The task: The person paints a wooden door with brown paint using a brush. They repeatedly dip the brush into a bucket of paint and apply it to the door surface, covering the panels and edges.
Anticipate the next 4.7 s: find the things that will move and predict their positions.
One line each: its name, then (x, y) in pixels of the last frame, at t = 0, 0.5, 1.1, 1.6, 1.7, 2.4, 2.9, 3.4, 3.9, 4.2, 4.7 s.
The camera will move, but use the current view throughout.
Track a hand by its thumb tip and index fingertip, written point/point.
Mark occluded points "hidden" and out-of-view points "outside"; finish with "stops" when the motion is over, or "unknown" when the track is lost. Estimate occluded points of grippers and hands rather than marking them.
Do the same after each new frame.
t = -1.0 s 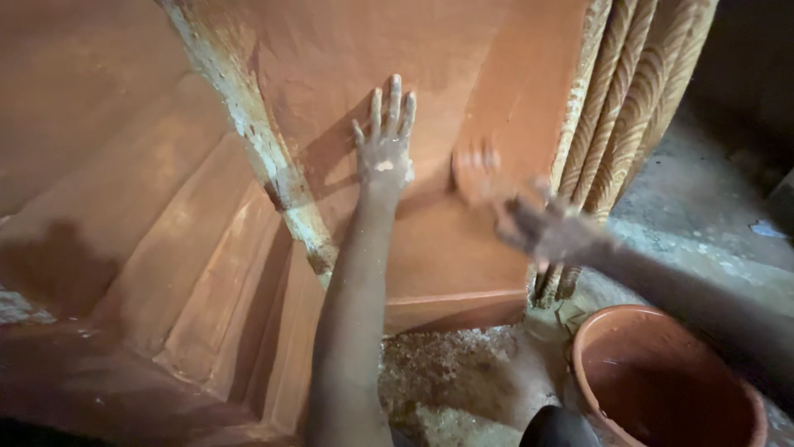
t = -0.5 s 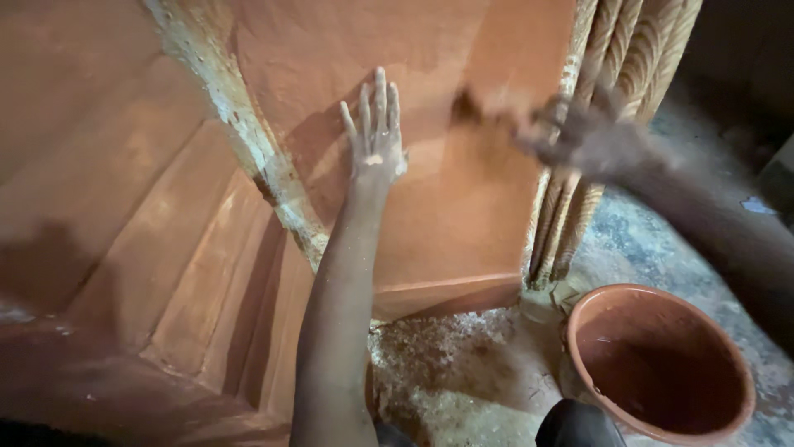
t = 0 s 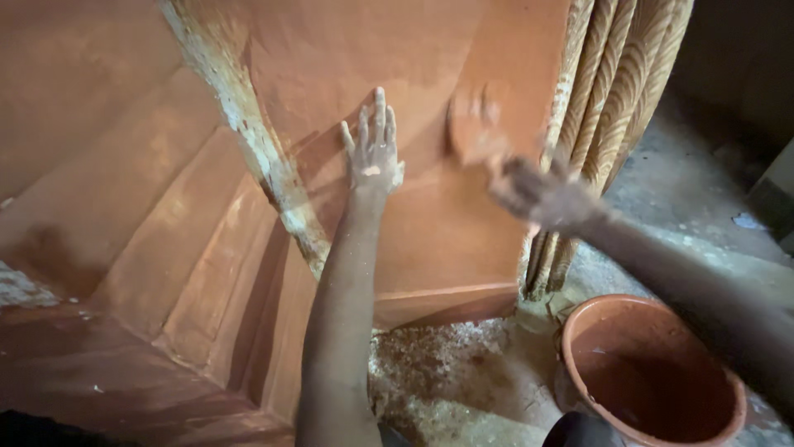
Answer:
paint-covered flat brush: (484, 143) (484, 119) (468, 237) (515, 41) (495, 68) (511, 41) (459, 218) (498, 57) (456, 165) (489, 52) (457, 222)
left hand: (402, 164)/(387, 105) (396, 172)/(381, 117) (396, 181)/(380, 129) (395, 179)/(382, 140) (395, 179)/(380, 139) (395, 179)/(382, 144) (395, 175)/(378, 126) (392, 181)/(377, 130) (392, 183)/(379, 144) (393, 183)/(379, 151) (387, 184)/(374, 144)
right hand: (557, 202)/(493, 194) (537, 183)/(488, 155) (501, 271)/(460, 267) (531, 119)/(507, 95) (514, 146)/(489, 119) (531, 110)/(506, 82) (502, 260)/(461, 244) (517, 131)/(491, 100) (517, 178)/(471, 171) (516, 119)/(484, 93) (492, 238)/(460, 232)

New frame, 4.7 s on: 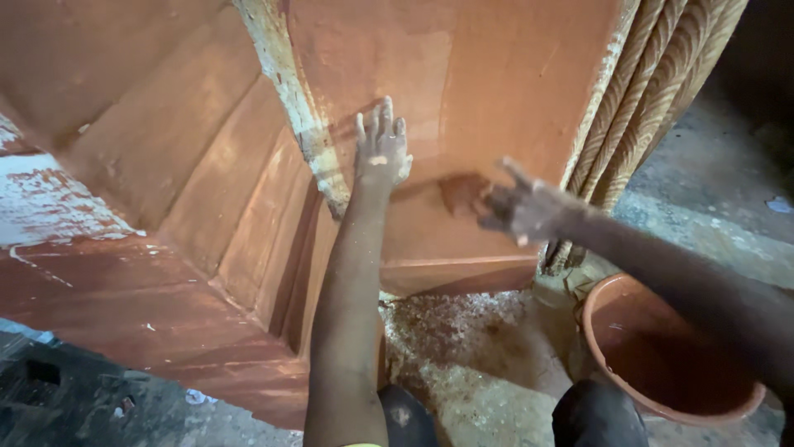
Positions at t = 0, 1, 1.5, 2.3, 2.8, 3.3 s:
paint-covered flat brush: (478, 199) (466, 89) (446, 83) (363, 86) (387, 106) (433, 127)
left hand: (408, 157)/(397, 116) (414, 150)/(392, 113) (459, 137)/(446, 79) (376, 114)/(379, 91) (377, 145)/(382, 100) (430, 147)/(425, 130)
right hand: (512, 216)/(479, 209) (496, 130)/(473, 111) (449, 141)/(453, 96) (486, 144)/(490, 119) (494, 137)/(496, 117) (483, 131)/(486, 116)

